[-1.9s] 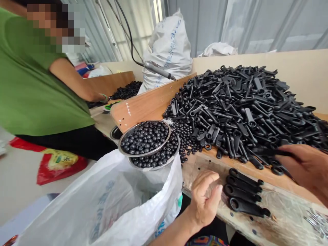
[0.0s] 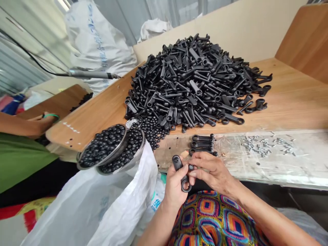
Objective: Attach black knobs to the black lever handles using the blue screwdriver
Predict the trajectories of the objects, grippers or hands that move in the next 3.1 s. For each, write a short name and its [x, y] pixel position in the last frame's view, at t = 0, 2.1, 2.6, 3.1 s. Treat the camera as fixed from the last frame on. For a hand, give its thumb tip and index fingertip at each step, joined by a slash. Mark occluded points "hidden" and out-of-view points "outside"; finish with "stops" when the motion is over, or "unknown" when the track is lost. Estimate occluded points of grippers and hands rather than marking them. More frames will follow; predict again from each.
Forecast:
black lever handle: [181, 174] hidden hidden [209, 176]

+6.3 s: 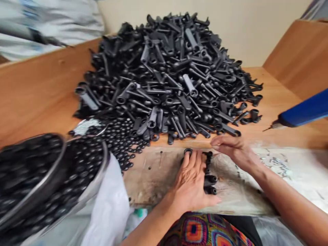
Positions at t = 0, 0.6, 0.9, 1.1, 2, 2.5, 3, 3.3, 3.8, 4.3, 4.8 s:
left hand: [224, 201]/[206, 157] [221, 198]/[206, 156] [219, 197]/[205, 162] [216, 196]/[206, 160] [221, 199]/[207, 163] [221, 200]/[206, 159] [221, 199]/[207, 159] [221, 197]/[208, 157] [220, 197]/[207, 157] stops
right hand: [216, 149]/[215, 151] [213, 152]/[208, 154] [239, 152]/[235, 156] [252, 159]/[248, 163] [252, 161]/[244, 163] [248, 158]/[242, 161] [222, 157]/[220, 154] [216, 160]/[213, 160] [224, 165]/[217, 165] [218, 175]/[218, 176] [213, 172]/[212, 173]

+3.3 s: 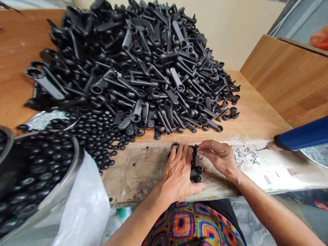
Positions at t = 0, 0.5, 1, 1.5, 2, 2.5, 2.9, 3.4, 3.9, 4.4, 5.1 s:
right hand: [201, 151]/[199, 151] [208, 154]/[202, 155] [203, 165]/[203, 166] [198, 162]/[198, 162] [196, 162]/[195, 163] [227, 153]/[221, 155] [229, 159]/[223, 164] [221, 158]/[218, 160] [205, 167]/[200, 171] [204, 165]/[202, 169] [229, 179]/[228, 182]

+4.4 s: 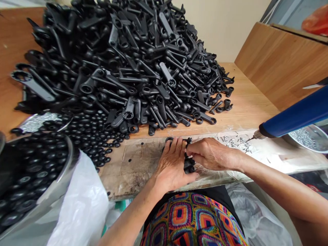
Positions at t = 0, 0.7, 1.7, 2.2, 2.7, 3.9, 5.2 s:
blue electric screwdriver: [297, 115] [297, 115] [297, 115] [297, 115] [307, 125] [240, 75] [238, 93]
left hand: [197, 174]/[187, 144] [197, 175]/[185, 148] [195, 174]/[187, 145] [198, 175]/[186, 146] [200, 180]/[185, 142] [199, 175]/[186, 142] [199, 176]/[186, 144]
right hand: [195, 156]/[194, 160] [221, 168]/[220, 171] [201, 171]/[193, 174] [222, 182]/[213, 179] [303, 121]/[316, 100] [212, 103]/[216, 79] [187, 127]/[193, 105]

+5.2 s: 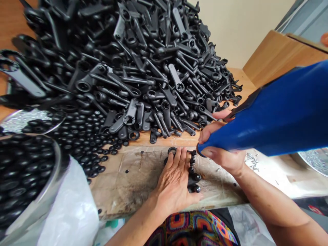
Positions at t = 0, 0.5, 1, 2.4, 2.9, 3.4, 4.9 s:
blue electric screwdriver: [274, 120] [291, 122] [284, 131] hidden [286, 138] [287, 134] hidden
right hand: [202, 149]/[211, 124] [243, 154]/[251, 110] [242, 176]/[236, 117] unknown

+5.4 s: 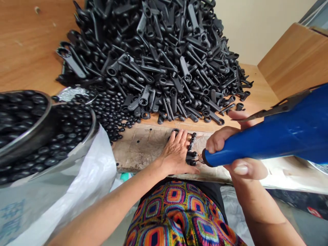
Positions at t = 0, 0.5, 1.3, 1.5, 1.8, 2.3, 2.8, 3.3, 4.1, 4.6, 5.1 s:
blue electric screwdriver: [274, 135] [270, 134] [271, 133] [268, 134] [321, 136] [319, 138] [319, 138] [319, 138] [319, 138] [319, 138] hidden
left hand: [201, 172]/[190, 137] [201, 170]/[189, 139] [199, 169]/[191, 139] [199, 172]/[191, 139] [198, 172]/[191, 137] [198, 171]/[190, 136] [200, 171]/[190, 139] [199, 169]/[189, 138] [197, 166]/[189, 136] [199, 170]/[190, 138] [199, 170]/[189, 136]
right hand: [237, 168]/[236, 114] [233, 164]/[232, 116] [205, 163]/[206, 152] [219, 166]/[212, 154] [280, 155]/[296, 123] [232, 153]/[226, 147] [211, 148]/[210, 153] [209, 149]/[207, 152] [197, 135]/[190, 130] unknown

